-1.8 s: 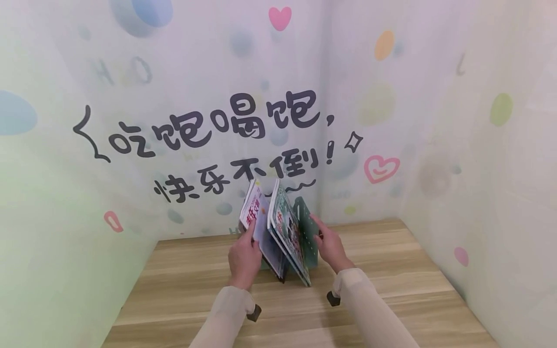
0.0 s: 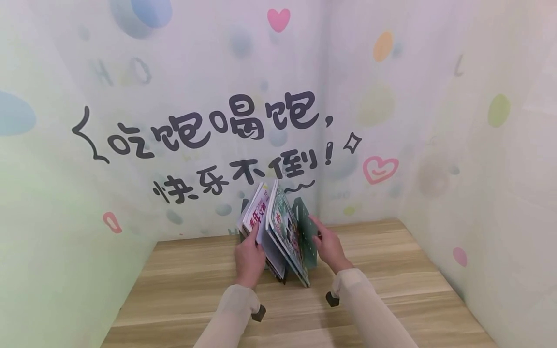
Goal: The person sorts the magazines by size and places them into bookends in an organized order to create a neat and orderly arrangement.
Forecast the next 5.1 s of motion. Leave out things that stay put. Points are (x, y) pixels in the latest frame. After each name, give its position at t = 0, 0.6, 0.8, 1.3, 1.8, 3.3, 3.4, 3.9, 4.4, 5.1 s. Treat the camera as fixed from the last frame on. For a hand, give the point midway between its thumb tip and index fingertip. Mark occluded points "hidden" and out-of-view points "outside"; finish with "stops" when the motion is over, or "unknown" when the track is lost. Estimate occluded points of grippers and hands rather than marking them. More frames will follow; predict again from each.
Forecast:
left hand: (257, 232) (256, 232) (256, 233) (252, 232) (253, 232) (258, 235) (258, 235) (257, 238) (258, 243) (258, 252)

